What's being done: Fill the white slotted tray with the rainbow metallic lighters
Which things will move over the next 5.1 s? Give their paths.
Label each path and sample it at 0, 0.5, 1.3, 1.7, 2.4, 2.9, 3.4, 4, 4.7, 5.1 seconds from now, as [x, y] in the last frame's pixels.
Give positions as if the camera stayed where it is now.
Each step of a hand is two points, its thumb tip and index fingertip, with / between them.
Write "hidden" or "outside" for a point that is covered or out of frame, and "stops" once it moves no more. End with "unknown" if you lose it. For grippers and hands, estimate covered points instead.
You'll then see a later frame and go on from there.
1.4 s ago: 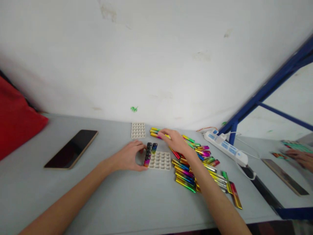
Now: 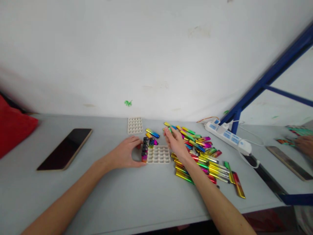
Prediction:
green and gold lighter: [170, 131] [169, 136] [155, 143] [152, 144] stops
blue and gold lighter: [171, 126] [171, 126] [171, 126] [171, 126] [170, 118] [169, 127] [169, 132] [170, 138] [164, 138] [156, 145]
right hand: [164, 127]/[166, 137] [162, 133]/[166, 143] [151, 147]/[154, 148] [163, 137]/[163, 140] [167, 119]/[167, 120] [169, 129]/[169, 126] unknown

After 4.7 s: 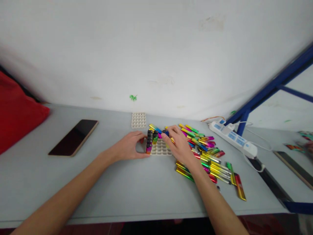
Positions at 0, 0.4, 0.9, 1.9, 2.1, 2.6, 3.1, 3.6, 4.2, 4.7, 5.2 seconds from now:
blue and gold lighter: [166, 134] [159, 140] [153, 137] [153, 137] [153, 137] [153, 137] [153, 137] hidden hidden hidden hidden
blue and gold lighter: [156, 129] [156, 129] [156, 129] [170, 124] [170, 127] [168, 133] [161, 133] [153, 140] [150, 141] stops
right hand: [163, 133]/[165, 140] [153, 143]/[156, 145] [161, 132]/[163, 137] [169, 120]/[167, 126] unknown

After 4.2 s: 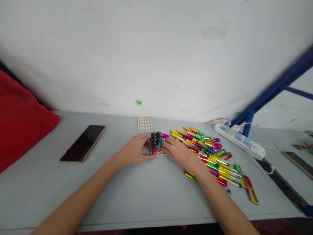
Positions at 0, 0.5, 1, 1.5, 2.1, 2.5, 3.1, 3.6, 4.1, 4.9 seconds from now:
magenta and gold lighter: [163, 135] [163, 135] [163, 135] [161, 135] [176, 132] [175, 137] [166, 140] [163, 150] [158, 149] [158, 150]
left hand: [155, 156]/[149, 148] [155, 156]/[150, 148] [154, 155]/[149, 148] [147, 161]/[146, 149] [153, 153]/[150, 145] [154, 153]/[150, 146] stops
right hand: [161, 149]/[161, 150] [160, 150]/[162, 150] [160, 148]/[164, 147] [165, 139]/[164, 136] [177, 123]/[172, 127] [166, 132]/[173, 144] [162, 139]/[165, 146] [159, 152]/[159, 152] [155, 153]/[162, 154] [235, 192]/[238, 177]

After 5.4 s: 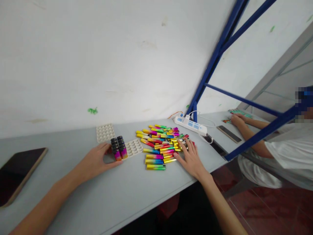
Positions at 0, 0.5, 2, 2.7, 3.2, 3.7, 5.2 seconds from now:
white slotted tray: [129, 149] [129, 150] hidden [125, 157] [125, 158] hidden [127, 152]
silver and gold lighter: hidden hidden [132, 125] [131, 132] [122, 141] [123, 137] [123, 137]
right hand: [175, 153]/[178, 140] [181, 142]/[179, 136] [135, 122]/[139, 133] [133, 134]/[136, 142] [125, 143]/[129, 147] [140, 141]/[140, 138] [136, 124]/[140, 132]

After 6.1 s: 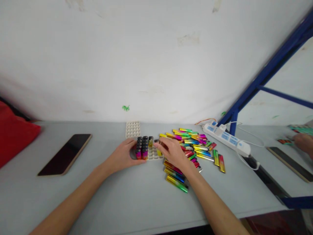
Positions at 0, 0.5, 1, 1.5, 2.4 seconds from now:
silver and gold lighter: [158, 148] [154, 144] [150, 145] stops
blue and gold lighter: [206, 157] [206, 157] [206, 157] [193, 152] [168, 140]
right hand: [154, 143]/[160, 150] [150, 145]/[152, 147] [167, 138]/[168, 141] [187, 141]/[187, 141] [164, 134]/[166, 144]

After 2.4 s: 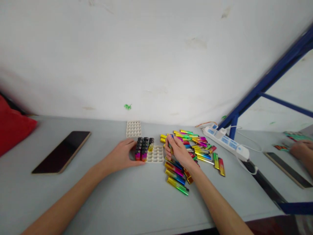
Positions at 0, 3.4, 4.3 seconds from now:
blue and gold lighter: [171, 142] [152, 147] [152, 147]
right hand: [167, 135]/[167, 145] [203, 149]/[202, 149] unknown

